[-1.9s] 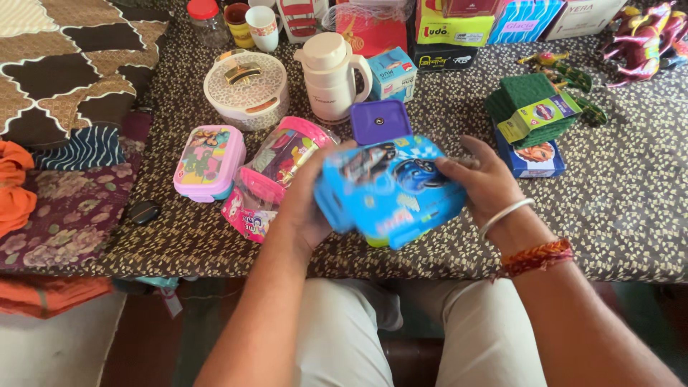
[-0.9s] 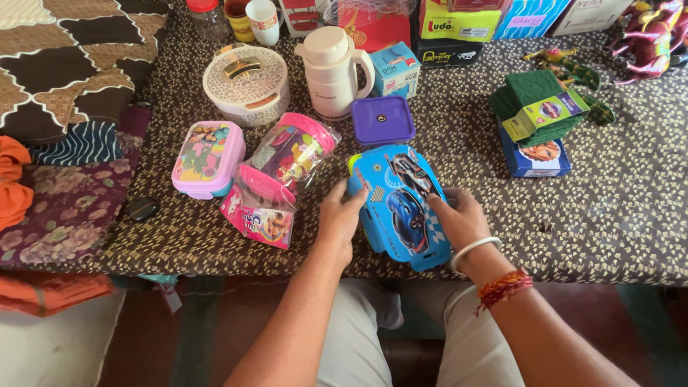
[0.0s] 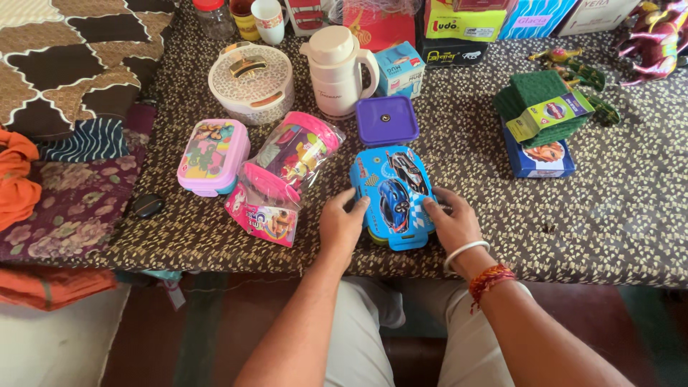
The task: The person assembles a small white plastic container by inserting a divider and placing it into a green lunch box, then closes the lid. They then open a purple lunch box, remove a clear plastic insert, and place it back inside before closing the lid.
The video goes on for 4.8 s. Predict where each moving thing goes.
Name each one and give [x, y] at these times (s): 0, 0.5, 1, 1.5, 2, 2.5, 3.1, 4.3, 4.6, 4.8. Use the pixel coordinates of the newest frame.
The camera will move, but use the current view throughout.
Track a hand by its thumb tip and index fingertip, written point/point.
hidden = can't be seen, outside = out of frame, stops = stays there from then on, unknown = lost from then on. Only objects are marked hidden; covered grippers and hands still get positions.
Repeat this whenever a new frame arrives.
blue car-print lunch box lid: [393, 196] [394, 195] [394, 194] [397, 189] [395, 141] [406, 144] [398, 134] [405, 143] [401, 139] [385, 137]
green lunch box base: [387, 220] [388, 221] [393, 218] [402, 218] [395, 175] [399, 179] [401, 170] [401, 187] [398, 183] [386, 182]
left hand: [371, 191]/[357, 180] [370, 191]/[361, 189] [385, 198]/[357, 180] [380, 195]/[371, 183] [366, 136]/[360, 133] [407, 179]/[399, 134] [394, 181]/[363, 135] [394, 182]/[396, 138] [385, 179]/[384, 138] [372, 180]/[363, 140]
right hand: [424, 200]/[433, 188] [422, 194]/[425, 196] [434, 193]/[435, 192] [441, 184]/[438, 181] [405, 187]/[431, 127] [415, 183]/[417, 133] [409, 203]/[457, 139] [416, 186]/[424, 138] [414, 192]/[453, 138] [397, 197]/[422, 158]

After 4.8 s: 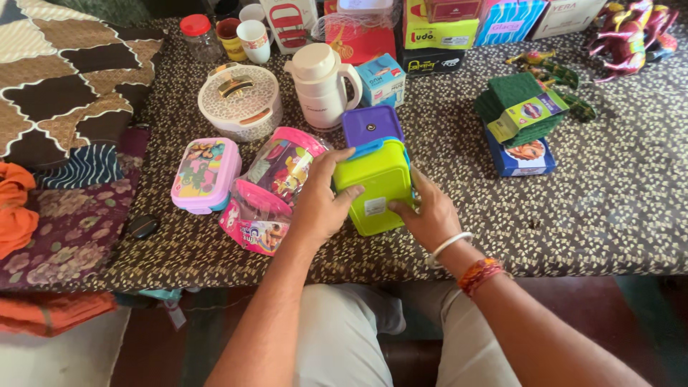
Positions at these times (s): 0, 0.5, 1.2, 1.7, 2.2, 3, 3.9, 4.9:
blue car-print lunch box lid: [372, 146] [391, 154] [364, 162] [202, 137] [190, 152] stops
green lunch box base: [375, 189] [388, 192] [368, 202] [216, 171] [201, 179] stops
purple square lid: [372, 126] [372, 126] [372, 126] [372, 126] [372, 126] [363, 116] [376, 207] [376, 206]
translucent purple container: [373, 141] [373, 141] [373, 141] [373, 141] [373, 141] [373, 140] [381, 218] [389, 220]
left hand: [361, 188]/[350, 150] [374, 196]/[370, 153] [336, 177]/[350, 178] [191, 153]/[190, 162] [162, 152]/[181, 170] [245, 141]/[251, 145] [354, 195]/[354, 192] [364, 210]/[357, 208]
right hand: [388, 203]/[409, 163] [396, 214]/[416, 170] [403, 189]/[401, 141] [386, 241]/[392, 201] [387, 244]/[392, 208] [388, 162]/[378, 135] [381, 240]/[377, 225] [364, 248]/[364, 195]

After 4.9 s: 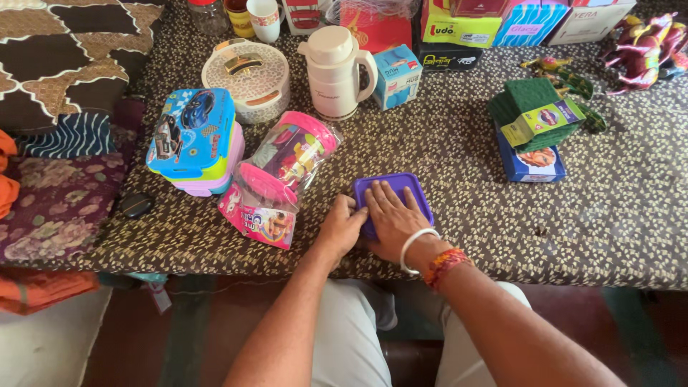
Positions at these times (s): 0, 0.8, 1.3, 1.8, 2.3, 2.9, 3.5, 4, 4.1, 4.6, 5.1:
purple square lid: [393, 203] [392, 197] [383, 197] [382, 200] [378, 189] [388, 191] [394, 191] [380, 185] [381, 187] [386, 186] [394, 193]
translucent purple container: [392, 216] [390, 209] [378, 201] [382, 208] [373, 202] [380, 205] [385, 205] [374, 197] [374, 196] [383, 194] [388, 202]
left hand: [367, 205]/[359, 202] [362, 194]/[360, 188] [370, 196]/[346, 181] [340, 182]/[374, 188] [358, 191]/[357, 188] [375, 206]/[362, 184] [371, 208]/[359, 188] [350, 200]/[343, 176] [352, 198]/[334, 172] [378, 204]/[362, 192] [375, 206]/[369, 195]
right hand: [365, 242]/[368, 189] [384, 233]/[391, 184] [395, 204]/[390, 200] [416, 200]/[400, 189] [393, 185]/[404, 169] [421, 180]/[415, 178] [391, 185]/[418, 185] [414, 180]/[406, 169] [396, 184]/[398, 171] [383, 193]/[413, 164] [427, 171]/[422, 176]

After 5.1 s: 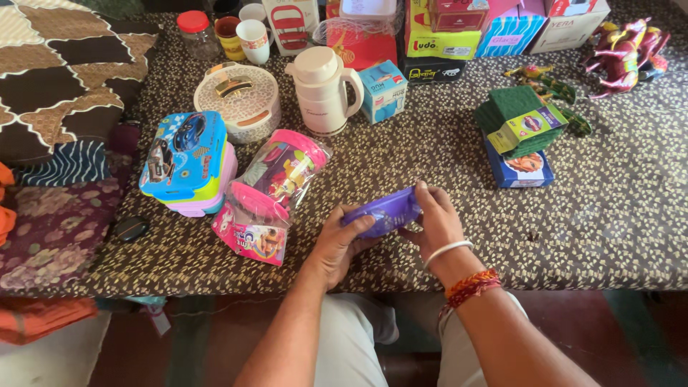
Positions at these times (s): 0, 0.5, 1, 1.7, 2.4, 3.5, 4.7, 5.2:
purple square lid: [380, 205] [364, 209] [375, 207] [378, 208] [383, 215] [380, 208] [357, 204] [407, 195]
translucent purple container: [382, 214] [365, 218] [374, 216] [377, 217] [382, 225] [380, 217] [350, 211] [339, 205]
left hand: [367, 218]/[362, 208] [351, 208]/[340, 193] [336, 204]/[337, 191] [337, 202]/[340, 190] [366, 217]/[362, 198] [354, 213]/[353, 193] [354, 205]/[342, 194] [299, 201]/[339, 197]
right hand: [417, 182]/[414, 186] [399, 192]/[404, 192] [388, 199]/[405, 183] [381, 201]/[404, 187] [391, 218]/[390, 204] [381, 207]/[400, 192] [382, 225]/[381, 217] [439, 205]/[432, 203]

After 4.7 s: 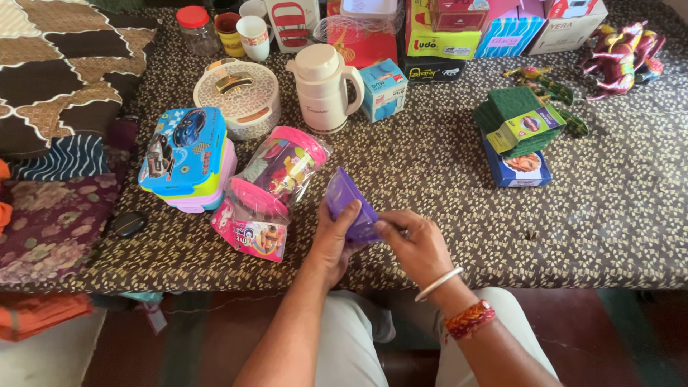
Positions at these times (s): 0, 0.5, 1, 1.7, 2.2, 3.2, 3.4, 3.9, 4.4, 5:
purple square lid: [357, 202] [406, 193] [400, 199] stops
translucent purple container: [349, 209] [338, 202] [357, 201] [364, 200] [367, 207] [350, 181] [345, 189] [367, 192] [354, 201] [360, 212]
left hand: [354, 203]/[341, 192] [299, 198]/[339, 195] [307, 197]/[354, 198] [330, 196]/[362, 193] [321, 195]/[354, 195] [305, 192]/[357, 187] [297, 189]/[342, 183] [331, 197]/[343, 189] [295, 196]/[349, 192] [312, 193]/[346, 190]
right hand: [381, 223]/[380, 215] [437, 203]/[430, 201] [353, 250]/[348, 222] [371, 243]/[353, 235] [370, 254]/[363, 239] [345, 233]/[339, 221] [346, 253]/[334, 228] [359, 251]/[344, 234] [338, 261]/[328, 227] [362, 255]/[353, 232]

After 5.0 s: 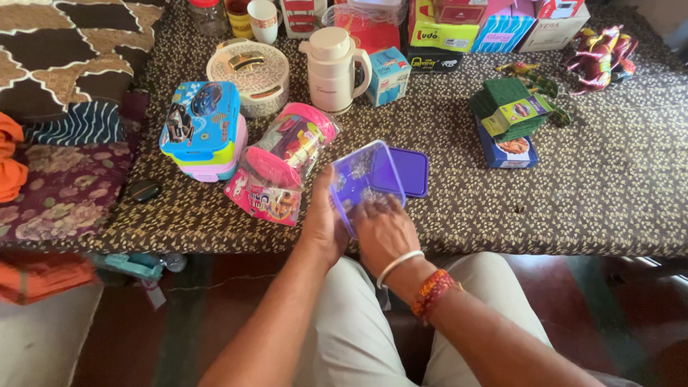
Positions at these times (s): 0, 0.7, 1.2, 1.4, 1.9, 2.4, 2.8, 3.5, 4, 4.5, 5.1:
translucent purple container: [365, 186] [374, 164] [357, 173] [351, 182] [367, 165] [363, 171] [363, 184] [387, 203] [382, 204] [365, 164] [360, 180]
left hand: [323, 165]/[352, 167] [343, 170]/[365, 167] [323, 162]/[343, 165] [316, 167]/[335, 174] [357, 175]/[356, 162] [331, 163]/[348, 164] [327, 168]/[345, 177] [358, 204]/[354, 181] [351, 187]/[343, 168] [340, 177]/[334, 167] [317, 160]/[339, 156]
right hand: [367, 227]/[358, 206] [350, 205]/[350, 207] [372, 210]/[365, 197] [347, 237]/[333, 218] [364, 210]/[359, 207] [391, 208]/[375, 189] [364, 236]/[352, 222] [408, 170]/[407, 164] [393, 163]/[396, 161] [394, 167]/[390, 159] [401, 180]/[388, 202]

